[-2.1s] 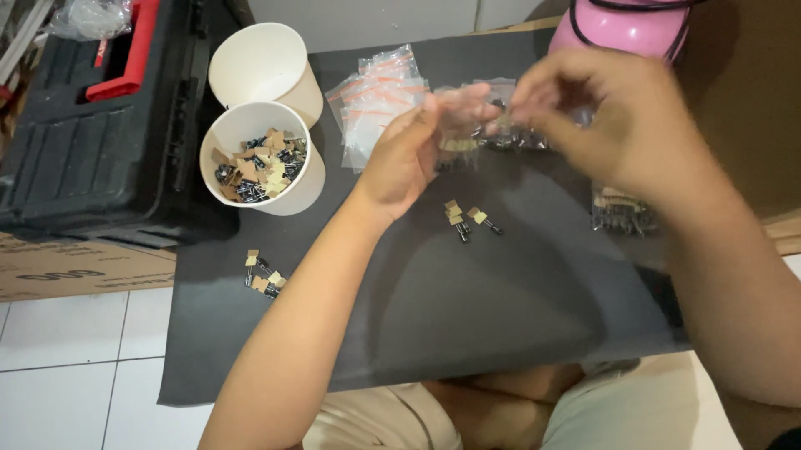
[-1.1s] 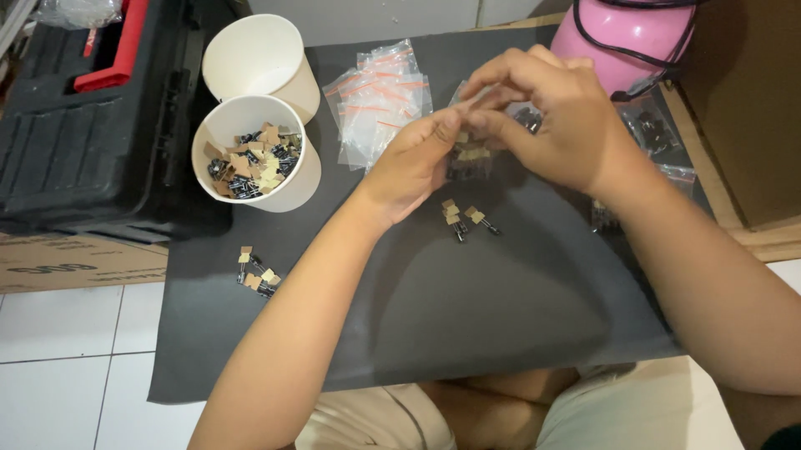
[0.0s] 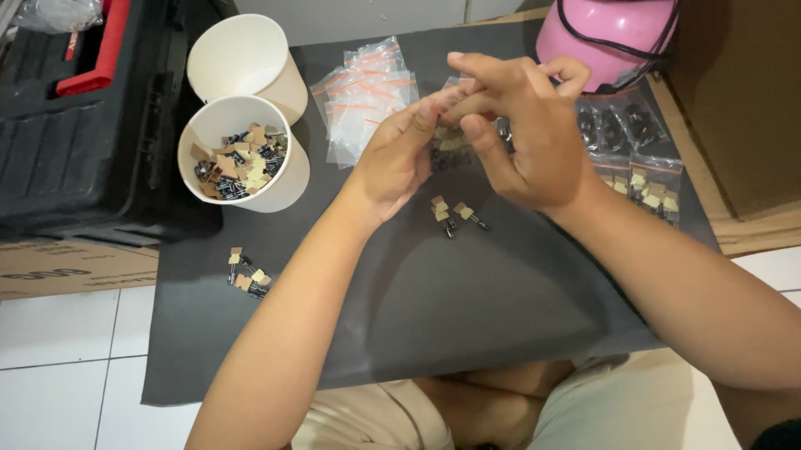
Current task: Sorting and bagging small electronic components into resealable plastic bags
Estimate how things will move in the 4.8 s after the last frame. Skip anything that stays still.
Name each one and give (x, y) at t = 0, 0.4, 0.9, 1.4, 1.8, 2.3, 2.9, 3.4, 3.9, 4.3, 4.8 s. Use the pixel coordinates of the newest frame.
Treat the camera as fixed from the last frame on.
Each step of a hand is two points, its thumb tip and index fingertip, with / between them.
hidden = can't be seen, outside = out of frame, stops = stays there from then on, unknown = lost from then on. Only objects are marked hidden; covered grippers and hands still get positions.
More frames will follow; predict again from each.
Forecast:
small clear zip bag of components: (452, 135) (453, 133) (439, 120) (446, 123) (452, 127) (455, 145) (443, 142) (451, 138) (439, 123) (423, 112) (424, 113)
black capacitor with tan paper tab: (471, 215) (471, 215) (472, 215) (475, 146) (478, 71) (470, 123) hidden hidden hidden hidden hidden
black capacitor with tan paper tab: (444, 221) (444, 221) (444, 221) (444, 221) (444, 221) (444, 221) (444, 221) (444, 221) (444, 221) (444, 221) (451, 199)
left hand: (434, 103)/(471, 89) (426, 99)/(475, 95) (410, 86)/(460, 84) (419, 93)/(467, 77) (427, 101)/(478, 97) (443, 111)/(487, 125) (430, 101)/(478, 116) (440, 109)/(472, 109) (423, 93)/(459, 99) (400, 76)/(433, 54) (400, 76)/(436, 58)
right hand: (463, 116)/(454, 62) (489, 100)/(478, 46) (480, 240)/(456, 211) (501, 150)/(494, 130) (497, 49)/(501, 46) (479, 92)/(474, 92) (446, 132)/(455, 119) (452, 119)/(470, 104) (464, 114)/(509, 85) (447, 227)/(421, 194) (447, 211)/(451, 195)

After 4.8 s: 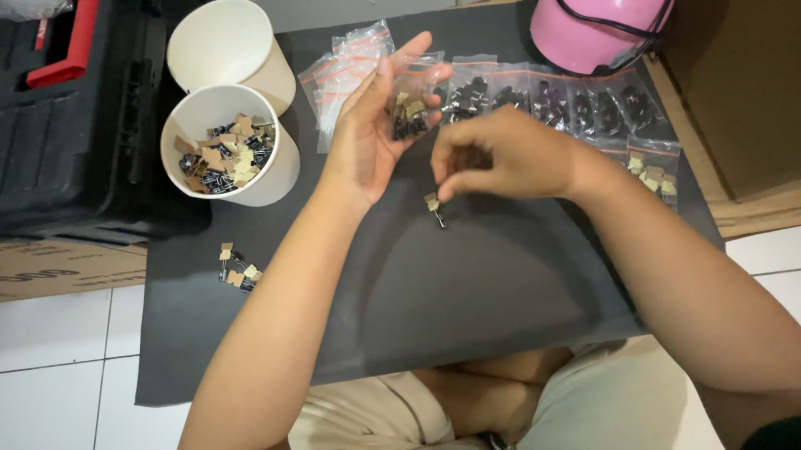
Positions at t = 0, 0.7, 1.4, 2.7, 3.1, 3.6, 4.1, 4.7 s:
small clear zip bag of components: (414, 99) (439, 127) (442, 130) (441, 130) (445, 119) (440, 119) (444, 114) (434, 106)
left hand: (388, 60)/(425, 40) (432, 87)/(468, 76) (434, 93)/(471, 79) (431, 94)/(439, 109) (436, 92)/(443, 104) (434, 90)/(448, 103) (440, 94)/(453, 99) (422, 89)/(437, 92)
right hand: (440, 200)/(444, 184) (467, 71)/(474, 69) (444, 95)/(457, 96) (445, 92)/(446, 83) (443, 87)/(445, 72) (455, 94)/(434, 81) (450, 89)/(442, 59) (466, 89)/(467, 43)

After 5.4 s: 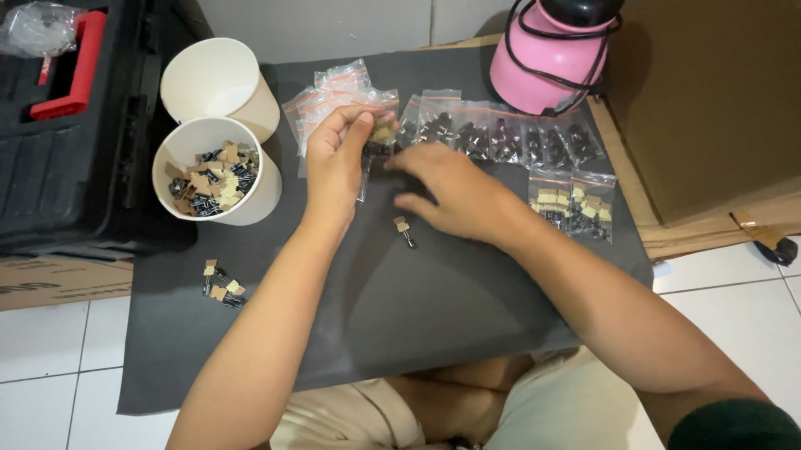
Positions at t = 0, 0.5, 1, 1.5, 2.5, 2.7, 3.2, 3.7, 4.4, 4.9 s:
small clear zip bag of components: (382, 129) (380, 129) (380, 124) (386, 128) (416, 154) (419, 154) (406, 141) (405, 149) (417, 156) (416, 148)
black capacitor with tan paper tab: (405, 231) (405, 231) (405, 231) (416, 241) (422, 131) hidden hidden hidden hidden hidden
left hand: (370, 114)/(381, 113) (368, 114)/(382, 111) (363, 111)/(375, 103) (359, 105)/(374, 99) (406, 135)/(423, 127) (409, 137)/(428, 127) (394, 116)/(406, 100) (395, 122)/(413, 111) (419, 144)/(417, 147) (407, 133)/(401, 134)
right hand: (393, 198)/(387, 171) (390, 228)/(391, 213) (406, 201)/(399, 197) (408, 243)/(409, 223) (433, 118)/(438, 116) (430, 119)/(439, 120) (422, 139)/(414, 112) (418, 143)/(408, 108) (431, 115)/(442, 84) (432, 122)/(433, 89)

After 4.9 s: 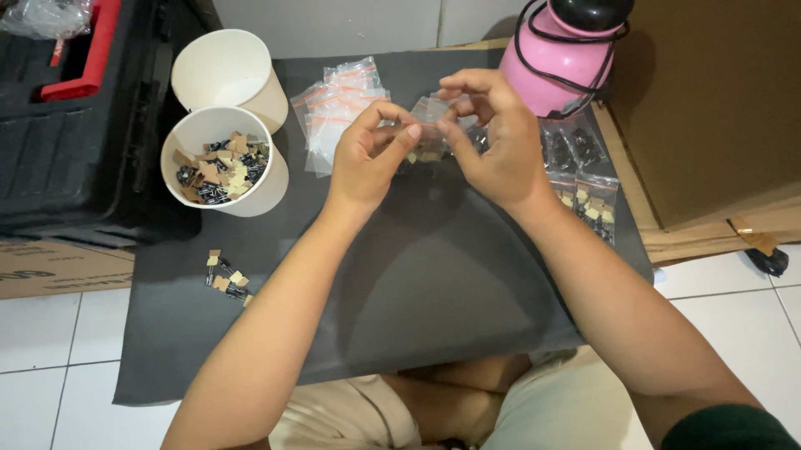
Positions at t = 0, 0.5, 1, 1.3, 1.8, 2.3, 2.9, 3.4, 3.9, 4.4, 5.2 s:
small clear zip bag of components: (427, 144) (427, 143) (431, 140) (431, 140) (424, 143) (421, 147) (421, 142) (421, 144) (427, 151) (430, 141) (433, 166)
left hand: (418, 129)/(412, 130) (416, 129)/(414, 131) (419, 132)/(417, 136) (420, 133)/(418, 138) (422, 135)/(421, 135) (424, 143)/(426, 141) (422, 136)/(422, 138) (422, 136)/(422, 139) (437, 144)/(432, 142) (415, 128)/(411, 136) (427, 137)/(412, 151)
right hand: (444, 119)/(447, 85) (440, 121)/(450, 72) (453, 114)/(457, 69) (453, 116)/(456, 74) (446, 124)/(450, 81) (437, 133)/(445, 85) (443, 129)/(451, 84) (445, 133)/(448, 87) (442, 136)/(445, 82) (443, 123)/(457, 81) (438, 128)/(444, 81)

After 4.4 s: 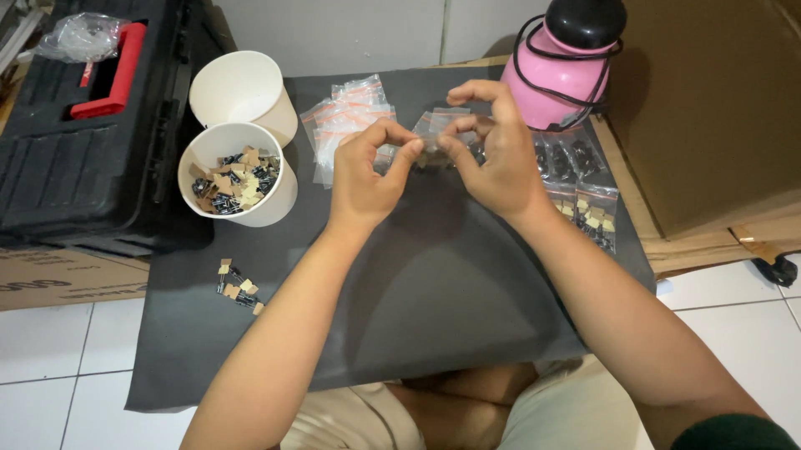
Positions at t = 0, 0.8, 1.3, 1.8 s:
small clear zip bag of components: (431, 154) (434, 177) (448, 220) (456, 214)
left hand: (417, 141)/(413, 149) (428, 150)/(414, 163) (448, 194)/(434, 186) (468, 253)/(468, 235)
right hand: (443, 136)/(456, 97) (438, 141)/(443, 97) (451, 134)/(437, 118) (478, 224)/(470, 190)

